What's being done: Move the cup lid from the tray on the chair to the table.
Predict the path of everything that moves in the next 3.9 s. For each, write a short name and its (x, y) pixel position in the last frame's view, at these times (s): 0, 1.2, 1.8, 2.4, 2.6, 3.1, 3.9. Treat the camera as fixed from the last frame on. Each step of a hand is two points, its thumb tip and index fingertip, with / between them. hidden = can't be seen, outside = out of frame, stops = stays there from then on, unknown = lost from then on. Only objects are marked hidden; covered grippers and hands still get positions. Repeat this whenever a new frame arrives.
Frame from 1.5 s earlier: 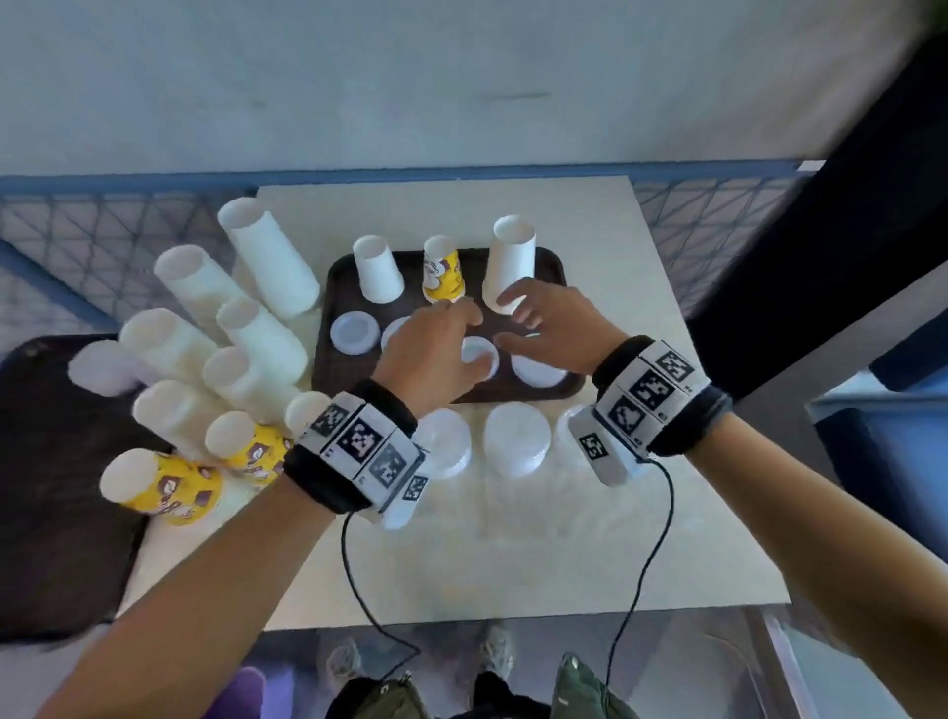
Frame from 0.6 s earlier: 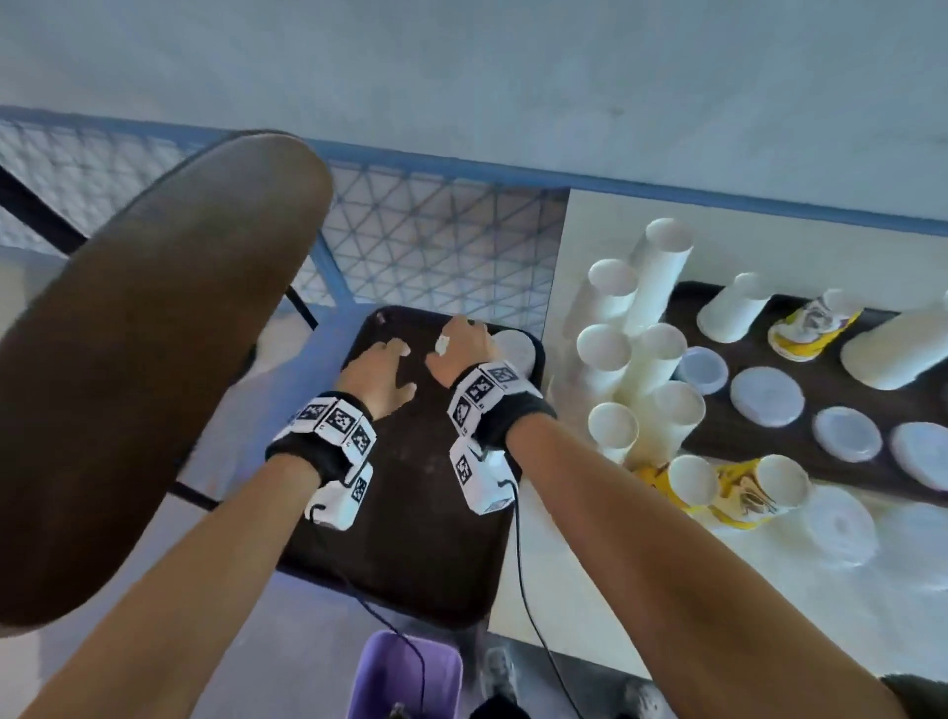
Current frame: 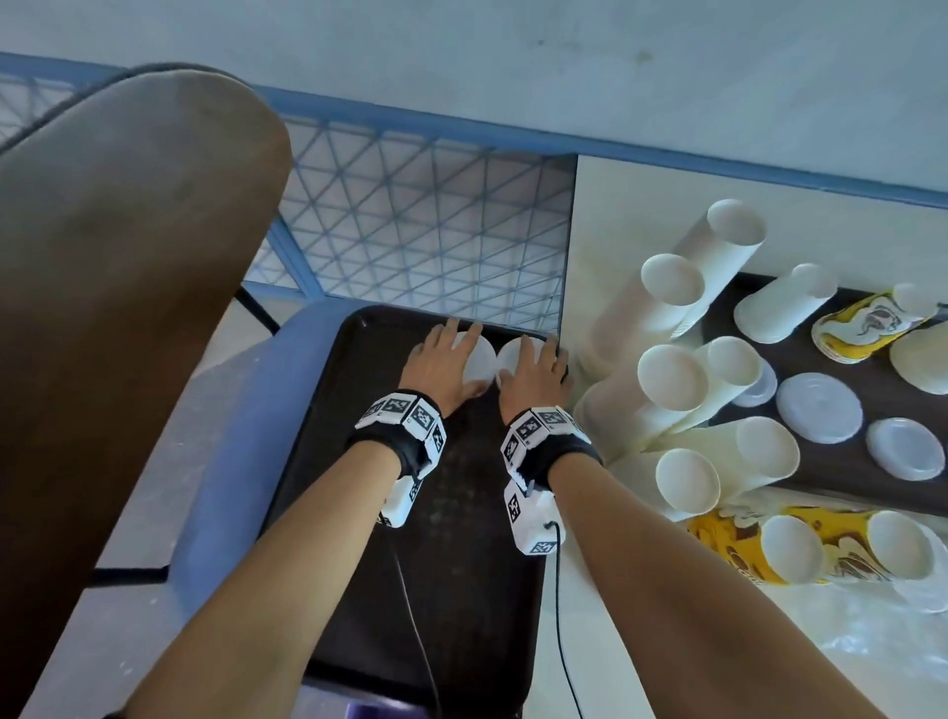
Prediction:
stack of small white lids: (476, 360) (381, 542) (361, 553) (808, 500) outside outside outside
stack of small white lids: (517, 359) (448, 508) (431, 522) outside outside outside outside
left hand: (485, 380)/(473, 319) (399, 581)/(370, 500) (391, 588)/(343, 515) (781, 540)/(709, 396) outside outside outside
right hand: (507, 369)/(529, 334) (440, 547)/(453, 467) (411, 569)/(439, 471) (875, 543)/outside outside outside outside

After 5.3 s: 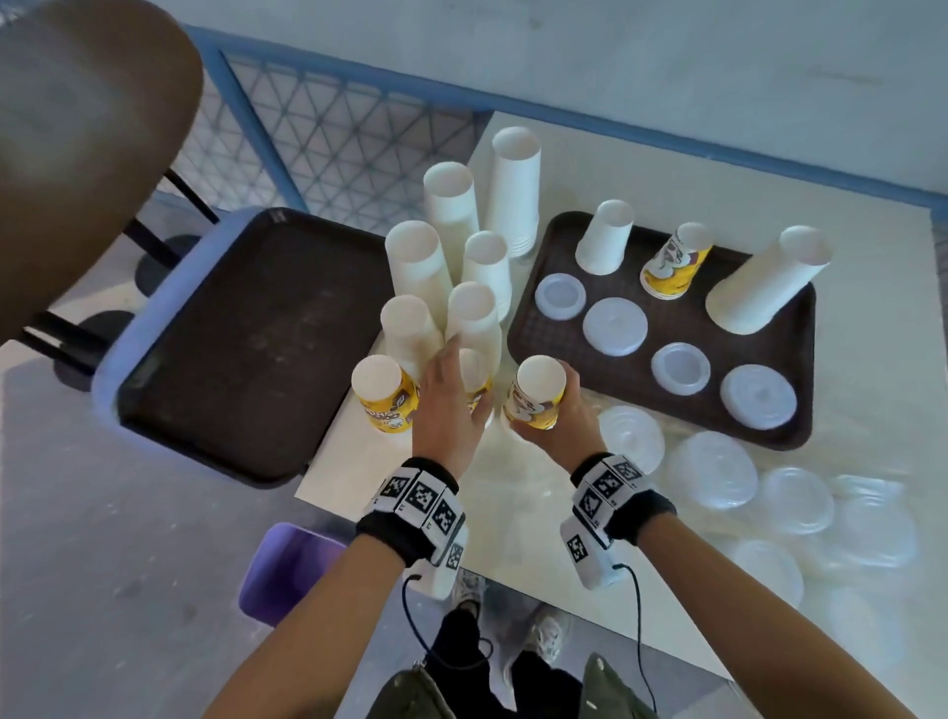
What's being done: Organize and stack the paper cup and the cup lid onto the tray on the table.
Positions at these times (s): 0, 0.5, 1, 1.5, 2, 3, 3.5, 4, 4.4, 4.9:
stack of yellow printed cups: (535, 393) (536, 394) (534, 397) (575, 395) (799, 310) (778, 143) (720, 200) stops
stack of yellow printed cups: (472, 381) (474, 423) (474, 431) (481, 449) (667, 247) (685, 248) (678, 254) stops
left hand: (493, 387)/(458, 333) (492, 444)/(456, 376) (499, 456)/(459, 408) (502, 476)/(482, 418) (695, 295)/(659, 237) (696, 271)/(674, 230) (667, 267)/(647, 221) (450, 242)/(432, 217) (387, 428)/(349, 364) (430, 436)/(394, 393)
right hand: (510, 419)/(550, 366) (510, 428)/(547, 382) (498, 422)/(533, 388) (531, 422)/(565, 390) (732, 330)/(775, 301) (730, 168)/(767, 152) (673, 229)/(744, 204) (486, 322)/(518, 270) (456, 358)/(494, 307) (448, 361)/(495, 329)

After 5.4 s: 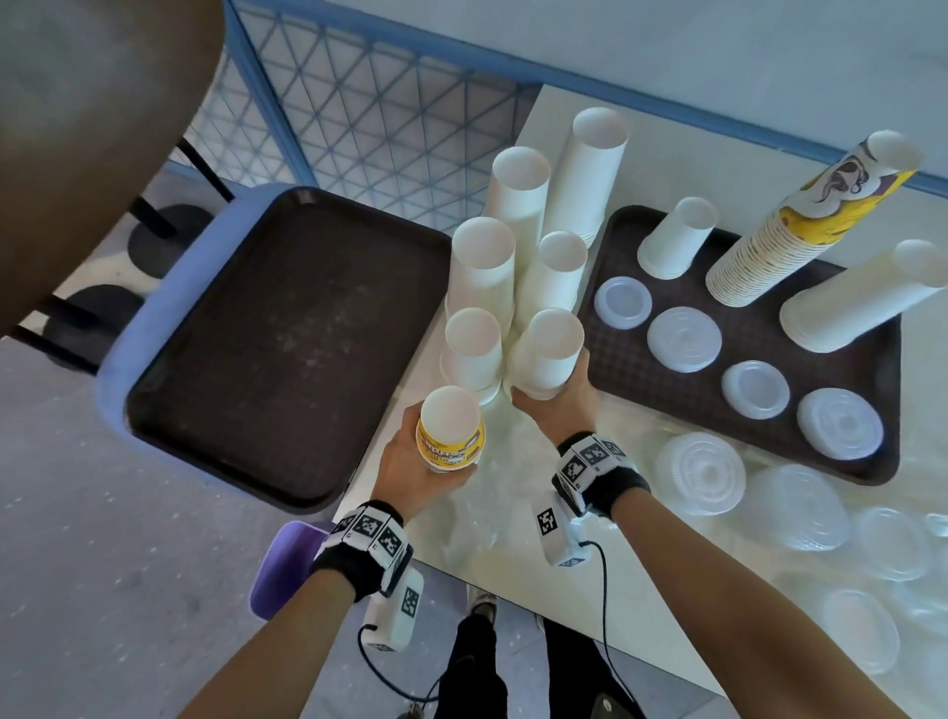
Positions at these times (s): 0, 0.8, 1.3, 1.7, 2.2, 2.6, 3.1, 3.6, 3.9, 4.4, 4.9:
stack of yellow printed cups: (450, 430) (883, 118) (945, 97) (910, 137) stops
stack of small white cups: (545, 353) outside outside outside (815, 152) (774, 147) (713, 197) stops
stack of small white cups: (471, 351) (471, 351) (471, 351) (471, 351) (471, 351) (477, 351) (474, 353) (471, 355) (471, 357) (471, 356) (551, 334)
stack of small white cups: (552, 274) (552, 274) (552, 274) (552, 274) (552, 274) (552, 274) (552, 274) (552, 274) (551, 277) (546, 280) (688, 267)
left hand: (478, 469)/(438, 412) (893, 227)/(837, 149) (917, 185)/(879, 118) (819, 215)/(798, 145) (514, 322)/(477, 278) (500, 360)/(440, 311) (507, 370)/(448, 333) (508, 380)/(449, 340) (506, 388)/(450, 352) (507, 387)/(453, 343) (573, 373)/(543, 291)
right hand: (511, 389)/(563, 345) (897, 361)/outside outside (898, 275)/outside (731, 203)/(800, 164) (708, 191)/(782, 160) (661, 232)/(723, 212) (617, 283)/(656, 243) (527, 317)/(571, 260) (521, 318)/(559, 270) (636, 298)/(688, 268)

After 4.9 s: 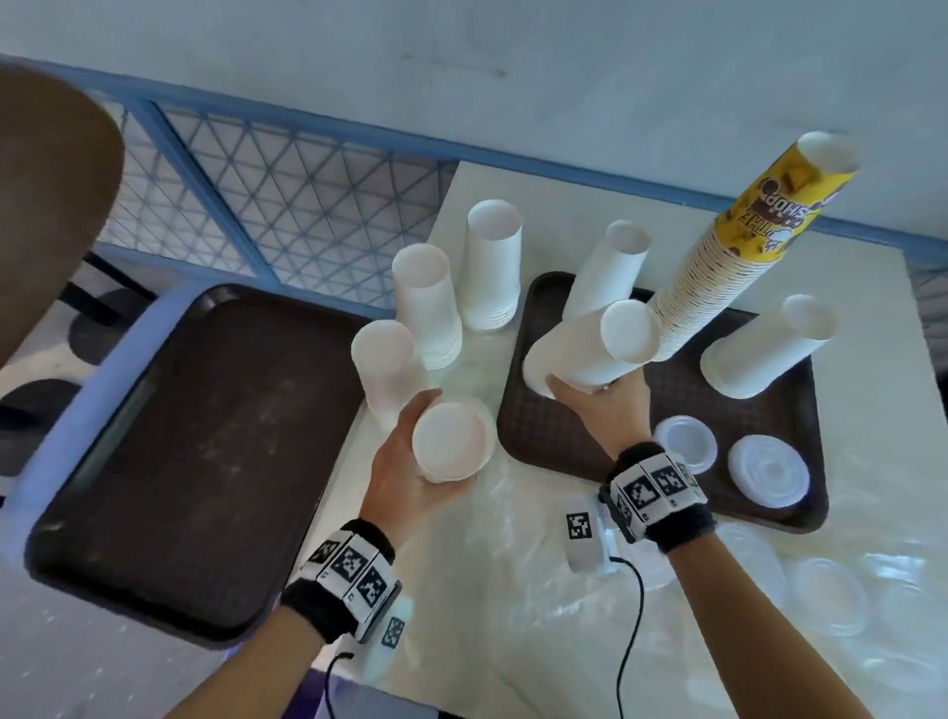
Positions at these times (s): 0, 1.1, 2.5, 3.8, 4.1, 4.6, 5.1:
stack of small white cups: (453, 439) (637, 232) hidden hidden hidden hidden hidden
stack of small white cups: (590, 348) (782, 60) (671, 160) stops
stack of large white cups: (390, 368) (390, 368) (397, 369) (502, 371) (815, 296) (895, 262) (794, 331)
stack of large white cups: (427, 304) (427, 304) (428, 294) (672, 356) outside outside outside
left hand: (484, 473)/(445, 392) (644, 278)/(609, 225) (434, 394)/(374, 346) (545, 438)/(512, 368) (839, 393)/(773, 290) (919, 335)/(839, 253) (797, 383)/(765, 317)
right hand: (547, 379)/(597, 342) (699, 132)/(767, 83) (417, 349)/(455, 306) (596, 402)/(671, 356) (907, 465)/outside outside outside

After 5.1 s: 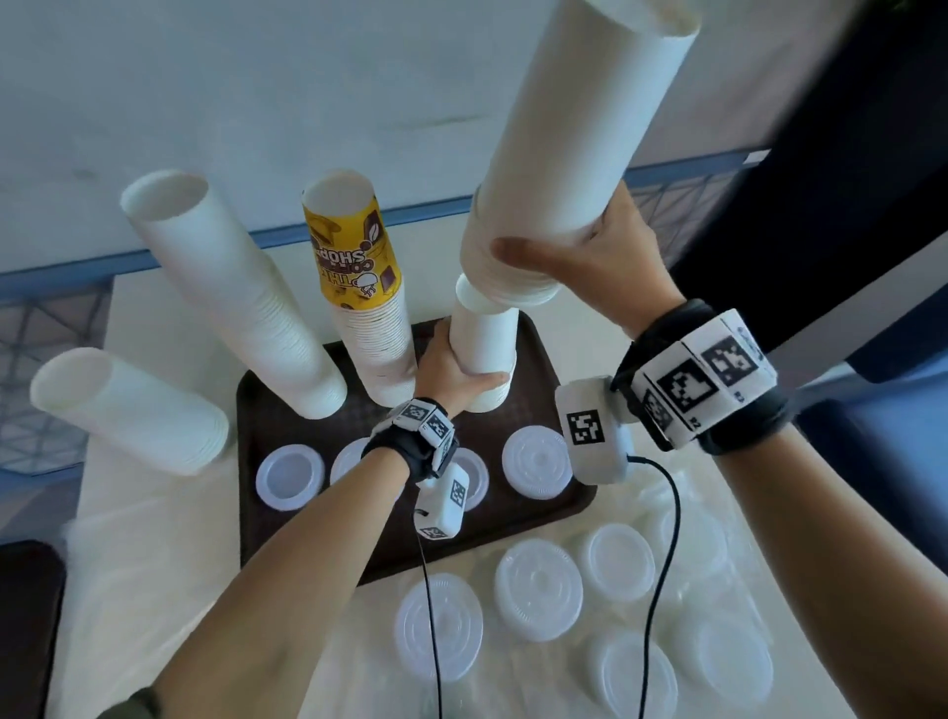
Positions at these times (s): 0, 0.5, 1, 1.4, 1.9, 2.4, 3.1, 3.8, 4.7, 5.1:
stack of large white cups: (484, 329) (474, 366) hidden hidden hidden hidden hidden hidden hidden hidden
stack of large white cups: (570, 141) (490, 264) (492, 297) (485, 302) (483, 311) (483, 311) hidden hidden hidden hidden
stack of large white cups: (129, 411) (129, 411) (129, 411) (136, 406) outside (435, 35) (497, 244) (491, 264) stops
stack of large white lids: (438, 627) (438, 627) (438, 627) (438, 627) (438, 627) (438, 627) (438, 627) (452, 625) (452, 613) (453, 611)
stack of large white lids: (538, 589) (538, 589) (538, 589) (538, 589) (538, 589) (538, 589) (538, 589) (527, 587) (516, 588) (515, 587)
left hand: (507, 376)/(460, 324) (482, 412)/(439, 354) (164, 469)/(90, 453) (207, 440)/(126, 408) (120, 418)/(37, 370) (532, 239)/(416, 105) (521, 309)/(444, 246) (489, 634)/(456, 538) (468, 675)/(452, 566) (472, 675)/(451, 570)
right hand: (498, 243)/(565, 177) (456, 322)/(516, 277) (459, 352)/(521, 313) (433, 354)/(517, 313) (472, 368)/(545, 320) (641, 549)/(661, 503) (688, 593)/(706, 533) (525, 637)/(530, 530) (523, 648)/(514, 531) (522, 648)/(520, 547)

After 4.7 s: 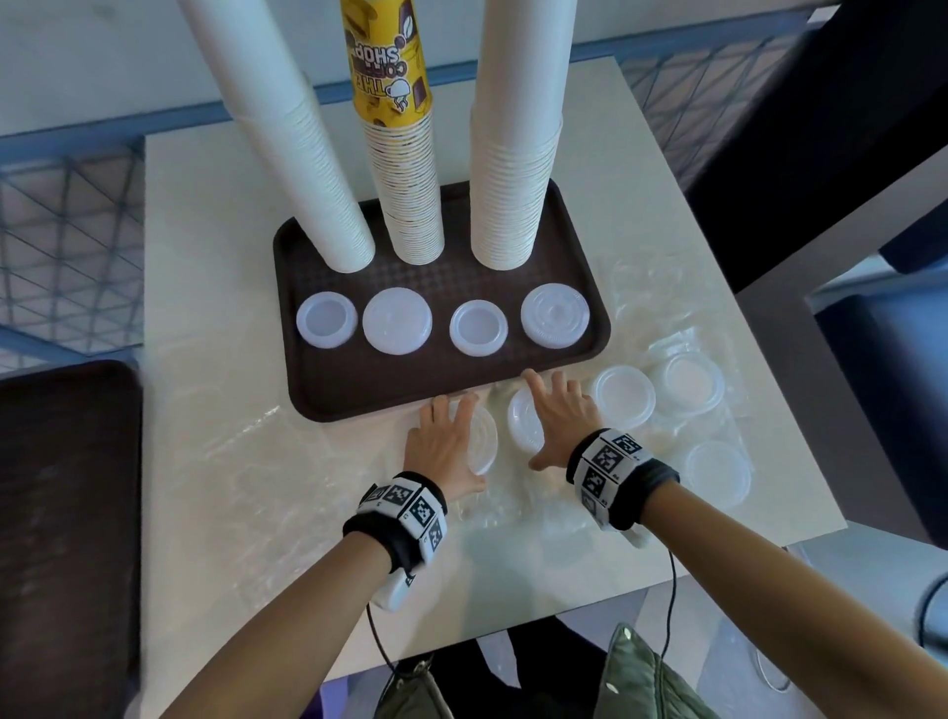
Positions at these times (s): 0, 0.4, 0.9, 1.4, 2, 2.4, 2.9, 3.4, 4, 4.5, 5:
stack of large white lids: (471, 439) (472, 437) (470, 438) (461, 458) (456, 460) (422, 459) (377, 454) (369, 447) (366, 444) stops
stack of large white lids: (529, 420) (528, 420) (528, 420) (528, 416) (550, 381) (569, 299) (547, 307) stops
left hand: (484, 481)/(473, 398) (487, 481)/(471, 401) (483, 485)/(464, 403) (469, 507)/(456, 419) (464, 513)/(449, 421) (437, 507)/(409, 421) (391, 497)/(359, 413) (383, 492)/(352, 408) (378, 490)/(351, 406) (376, 490)/(349, 406) (376, 484)/(351, 397)
right hand: (532, 463)/(529, 372) (531, 464)/(534, 386) (526, 465)/(526, 386) (523, 461)/(529, 384) (531, 415)/(547, 343) (558, 332)/(573, 266) (541, 339)/(557, 274) (538, 340)/(546, 274) (521, 342)/(547, 253) (533, 343)/(540, 275) (533, 341)/(544, 261)

